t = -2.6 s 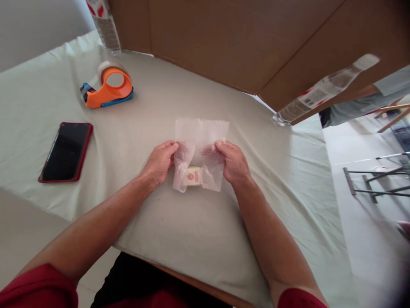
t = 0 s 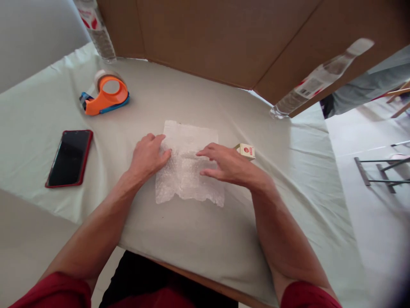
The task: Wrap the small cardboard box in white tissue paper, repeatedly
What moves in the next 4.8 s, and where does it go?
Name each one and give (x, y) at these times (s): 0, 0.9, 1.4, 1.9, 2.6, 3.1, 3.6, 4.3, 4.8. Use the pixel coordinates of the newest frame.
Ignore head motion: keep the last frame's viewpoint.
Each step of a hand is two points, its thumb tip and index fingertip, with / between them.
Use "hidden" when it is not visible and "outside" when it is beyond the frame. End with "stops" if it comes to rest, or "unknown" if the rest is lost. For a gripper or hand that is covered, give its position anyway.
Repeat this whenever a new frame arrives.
translucent white wrapping sheet: (189, 164) (185, 159) (186, 154) (185, 153) (185, 150) (187, 151) (186, 142) (184, 139) (185, 145)
small cream cardboard box with red logo: (246, 152) (246, 152) (238, 145) (188, 163) (184, 161) (183, 162) (183, 162) (184, 159) (184, 166)
left hand: (170, 152)/(168, 139) (192, 187)/(192, 155) (190, 182)/(191, 152) (168, 150)/(178, 144) (169, 154)/(178, 150) (166, 156)/(178, 150) (173, 150)/(180, 149) (182, 160)/(176, 165) (183, 160)/(176, 165)
right hand: (202, 170)/(196, 157) (203, 173)/(198, 152) (236, 154)/(236, 147) (189, 173)/(183, 157) (185, 169)/(180, 156) (192, 175)/(188, 159) (191, 173)/(189, 176) (188, 160)/(191, 164) (188, 161)/(189, 165)

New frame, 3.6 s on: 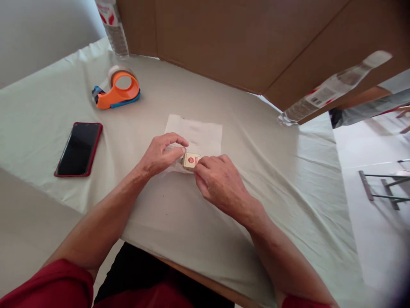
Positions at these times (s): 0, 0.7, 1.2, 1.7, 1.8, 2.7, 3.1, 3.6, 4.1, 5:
translucent white wrapping sheet: (194, 142) (193, 139) (193, 145) (192, 148) (192, 148) (189, 147) (188, 146) (185, 139) (200, 143) (200, 151)
left hand: (181, 149)/(187, 148) (189, 159)/(183, 164) (190, 160)/(183, 164) (190, 162)/(184, 160) (190, 161)/(184, 161) (165, 157)/(159, 149) (170, 162)/(159, 155) (177, 160)/(172, 157) (188, 166)/(191, 163) (190, 162)/(193, 162)
right hand: (198, 173)/(195, 176) (195, 159)/(198, 164) (195, 161)/(196, 165) (199, 156)/(205, 159) (204, 153)/(206, 156) (190, 168)/(185, 168) (190, 167)/(185, 169) (189, 168)/(182, 166) (202, 165)/(191, 155) (204, 162)/(218, 146)

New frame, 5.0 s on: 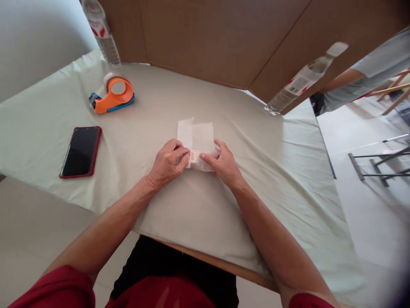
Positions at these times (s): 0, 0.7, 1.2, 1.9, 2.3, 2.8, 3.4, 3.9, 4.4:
translucent white wrapping sheet: (196, 144) (189, 138) (188, 137) (190, 136) (191, 140) (190, 137) (190, 140) (190, 139) (188, 153)
left hand: (187, 153)/(190, 154) (187, 154)/(189, 156) (188, 155)/(189, 146) (186, 158)/(192, 145) (187, 159)/(191, 142) (187, 158)/(193, 143) (187, 159)/(195, 151) (188, 159)/(195, 152) (188, 156)/(184, 138)
right hand: (200, 154)/(212, 139) (191, 151)/(199, 134) (190, 166)/(190, 139) (193, 145)/(187, 138) (204, 140)/(202, 136) (196, 146)/(187, 146) (187, 133)/(196, 137) (189, 128)/(191, 129) (187, 148)/(188, 150)

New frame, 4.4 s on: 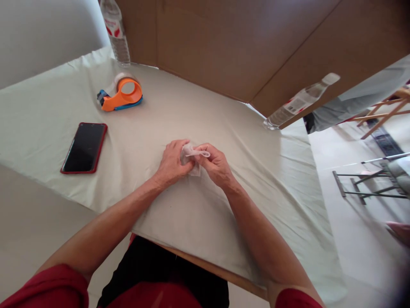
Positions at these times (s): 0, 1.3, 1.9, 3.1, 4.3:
translucent white wrapping sheet: (193, 158) (189, 167) (191, 164) (190, 170) (189, 171)
left hand: (191, 161)/(189, 142) (191, 157)/(186, 160) (191, 165)/(186, 159) (192, 167)/(191, 160) (194, 164)/(189, 144)
right hand: (194, 153)/(194, 155) (192, 157)/(193, 159) (206, 152)/(205, 150) (197, 159)/(199, 162) (192, 171)/(192, 150)

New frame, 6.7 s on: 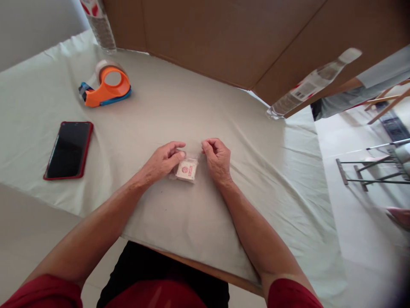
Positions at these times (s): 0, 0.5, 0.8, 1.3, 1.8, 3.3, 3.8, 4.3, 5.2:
left hand: (188, 154)/(186, 147) (181, 154)/(183, 147) (182, 156)/(184, 154) (188, 160)/(186, 162) (187, 159)/(185, 159) (189, 157)/(184, 157) (190, 159)/(190, 157) (190, 156)/(187, 159) (183, 167)/(179, 163)
right hand: (204, 141)/(203, 146) (199, 140)/(200, 146) (202, 139)/(202, 145) (201, 140)/(201, 145) (194, 147)/(195, 152) (194, 158)/(194, 155) (193, 157)/(193, 159) (194, 155)/(192, 157) (192, 149)/(189, 151)

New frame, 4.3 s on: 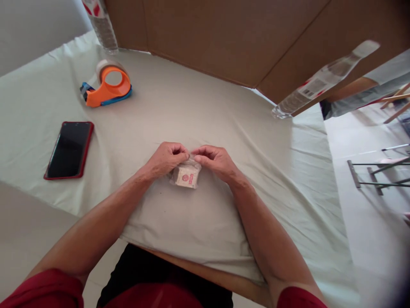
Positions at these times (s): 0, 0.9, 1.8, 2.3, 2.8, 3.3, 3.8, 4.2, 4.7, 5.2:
small cream cardboard box with red logo: (187, 177) (188, 170) (187, 170) (183, 170) (186, 170) stops
left hand: (189, 156)/(186, 160) (182, 168)/(178, 163) (183, 168)/(179, 163) (183, 167)/(179, 162) (177, 158)/(176, 152) (173, 153)/(174, 150) (172, 151)/(174, 151) (177, 153)/(177, 156) stops
right hand: (193, 155)/(191, 158) (192, 150)/(189, 151) (191, 153)/(190, 157) (190, 169)/(185, 168) (217, 158)/(213, 156) (210, 159)/(207, 153) (208, 161)/(204, 157) (199, 175)/(194, 161) (191, 183)/(187, 167) (202, 170)/(195, 162)

